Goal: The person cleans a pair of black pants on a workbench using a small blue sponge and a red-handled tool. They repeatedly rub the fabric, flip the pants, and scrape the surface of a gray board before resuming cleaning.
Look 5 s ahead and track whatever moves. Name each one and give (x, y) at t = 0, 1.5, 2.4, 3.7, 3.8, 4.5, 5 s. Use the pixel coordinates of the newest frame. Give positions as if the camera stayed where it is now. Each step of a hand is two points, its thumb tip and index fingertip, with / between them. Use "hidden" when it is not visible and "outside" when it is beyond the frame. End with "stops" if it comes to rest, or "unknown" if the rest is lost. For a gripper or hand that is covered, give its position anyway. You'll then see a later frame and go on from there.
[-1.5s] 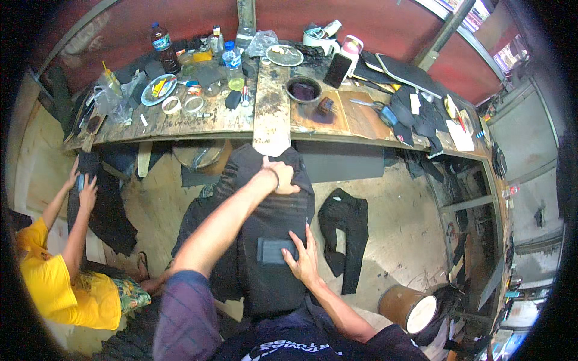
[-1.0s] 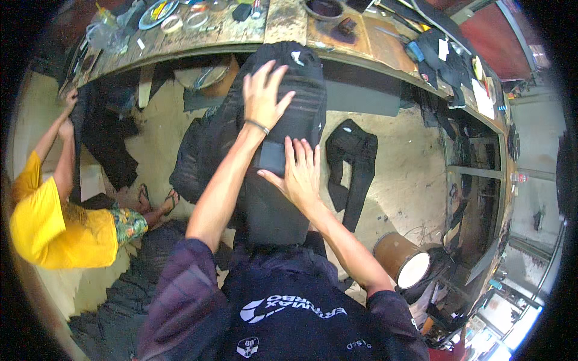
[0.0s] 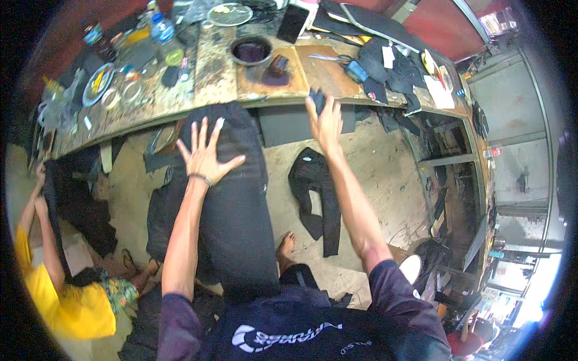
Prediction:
dark gray sanding block: (317, 100) (324, 76) stops
small blue sponge: (357, 71) (278, 222) (251, 235) (215, 219) (226, 259) (210, 185) (213, 175)
left hand: (242, 162)/(218, 122) (285, 270)/(257, 206) (230, 177)/(253, 191) (246, 142)/(230, 117) (245, 140)/(226, 117) stops
right hand: (305, 101)/(325, 94) (287, 204)/(296, 181) (245, 239)/(250, 202) (219, 228)/(220, 210) (227, 264)/(226, 249) (216, 203)/(217, 183) (221, 214)/(216, 191)

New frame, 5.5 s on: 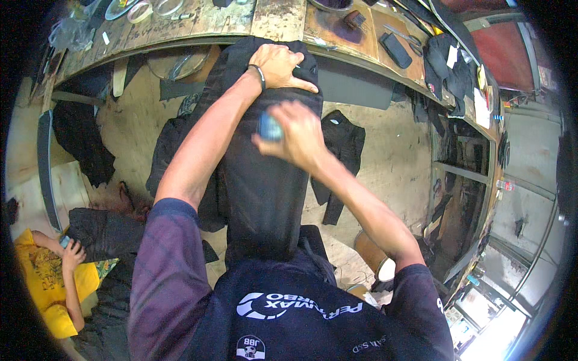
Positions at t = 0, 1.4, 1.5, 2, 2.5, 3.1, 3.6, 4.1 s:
black pants with faded stripes: (266, 152) (270, 146) (267, 151) (268, 156) (240, 154) (256, 152) (259, 188) (270, 206)
dark gray sanding block: (396, 50) (396, 50) (396, 50) (396, 50) (396, 50) (357, 79) (245, 186) (244, 229)
small blue sponge: (270, 126) (248, 203) (254, 256) (277, 254) (428, 52) (427, 59) stops
left hand: (315, 92)/(289, 63) (313, 93)/(292, 61) (314, 93)/(291, 60) (314, 86)/(299, 41) (236, 253)/(224, 250) (236, 254)/(235, 251) (218, 268)/(217, 269) (234, 229)/(229, 212)
right hand: (262, 143)/(275, 125) (250, 213)/(247, 191) (250, 248)/(246, 234) (271, 267)/(278, 247) (412, 49)/(428, 48) (340, 75)/(361, 49) (258, 198)/(242, 176) (253, 231)/(232, 216)

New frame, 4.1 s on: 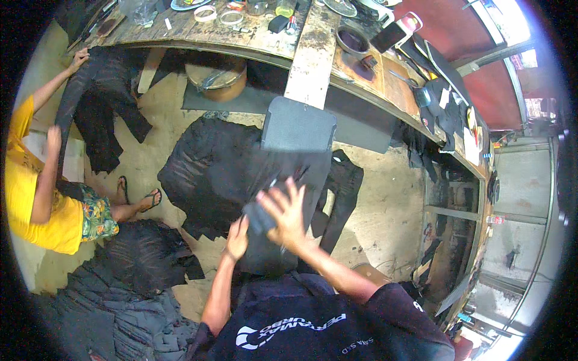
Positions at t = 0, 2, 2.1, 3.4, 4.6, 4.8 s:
black pants with faded stripes: (282, 208) (218, 154) stops
dark gray sanding block: (260, 216) (306, 178) (311, 165) (310, 144) (303, 176) (334, 144)
left hand: (247, 220)/(244, 205) (314, 117)/(289, 67) (314, 115)/(290, 68) (310, 90)/(294, 72) (309, 86)/(291, 68) (310, 85)/(288, 72)
right hand: (266, 222)/(256, 196) (297, 190)/(291, 163) (302, 168)/(299, 141) (310, 150)/(304, 124) (304, 190)/(289, 160) (315, 144)/(328, 119)

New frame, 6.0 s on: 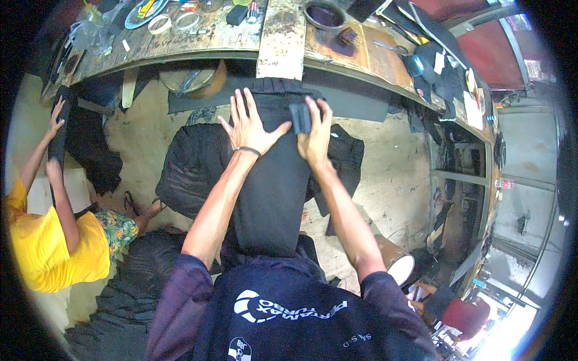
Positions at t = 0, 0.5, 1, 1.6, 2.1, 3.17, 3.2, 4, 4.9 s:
black Fred Perry pants: (271, 167) (275, 155) (277, 149) (280, 149) (280, 150) (275, 152) (275, 153) (274, 152) (276, 157)
dark gray sanding block: (301, 117) (296, 162) (282, 220) (275, 223) (279, 211) (267, 219) (263, 204) (262, 229) (280, 230)
left hand: (288, 126)/(244, 88) (290, 116)/(255, 72) (293, 111)/(260, 68) (298, 106)/(269, 64) (326, 102)/(312, 66) (282, 137)/(296, 109) (282, 138)/(296, 109) (292, 135)/(296, 94) unknown
right hand: (304, 124)/(307, 98) (289, 181)/(279, 154) (288, 215)/(267, 197) (282, 234)/(264, 214) (280, 218)/(268, 189) (276, 229)/(254, 209) (273, 219)/(250, 197) (269, 237)/(248, 219) (281, 222)/(262, 203)

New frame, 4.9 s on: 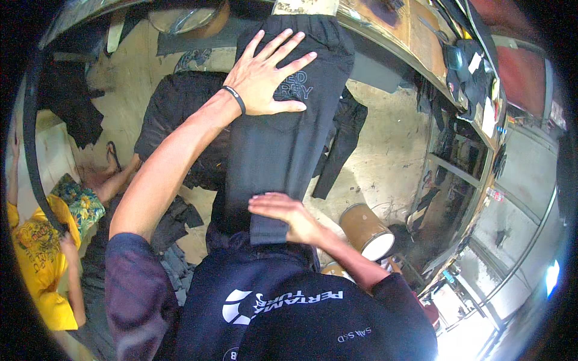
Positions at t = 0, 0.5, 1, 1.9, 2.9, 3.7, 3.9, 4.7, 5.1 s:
black Fred Perry pants: (276, 133) (275, 133) (277, 110) (273, 121) (275, 121) (266, 131) (262, 161) (263, 146) (227, 197)
dark gray sanding block: (269, 227) (333, 161) (334, 31) (257, 242) (246, 238) (320, 157) (310, 193) (281, 183) (204, 211)
right hand: (270, 215)/(250, 193) (312, 166)/(338, 152) (323, 45)/(353, 28) (254, 227)/(237, 213) (249, 228)/(230, 216) (298, 161)/(310, 145) (294, 198)/(302, 181) (285, 193)/(296, 176) (220, 219)/(211, 197)

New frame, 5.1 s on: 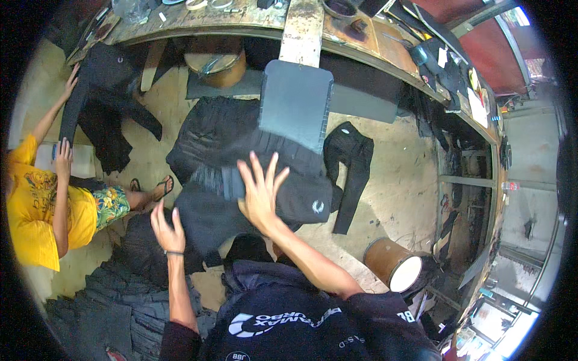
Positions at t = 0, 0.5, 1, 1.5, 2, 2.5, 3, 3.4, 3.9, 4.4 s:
black Fred Perry pants: (253, 194) (291, 156) (292, 122) (293, 124) (292, 126) (288, 123) stops
dark gray sanding block: (234, 182) (325, 117) (268, 153) (265, 135) (267, 137) (359, 129) (358, 165) (359, 170) (257, 162) (261, 135)
left hand: (180, 212)/(174, 204) (304, 134)/(305, 100) (328, 86)/(321, 65) (331, 88)/(313, 70) (335, 86)/(315, 68) (297, 123)/(310, 110) (290, 130)/(290, 126) outside (317, 91)/(327, 57) (329, 93)/(311, 76)
right hand: (247, 196)/(243, 164) (325, 129)/(333, 99) (276, 158)/(263, 130) (270, 133)/(255, 107) (269, 143)/(261, 118) (347, 126)/(363, 122) (348, 161)/(361, 156) (347, 163)/(357, 160) (274, 167)/(265, 137) (266, 134)/(257, 110)

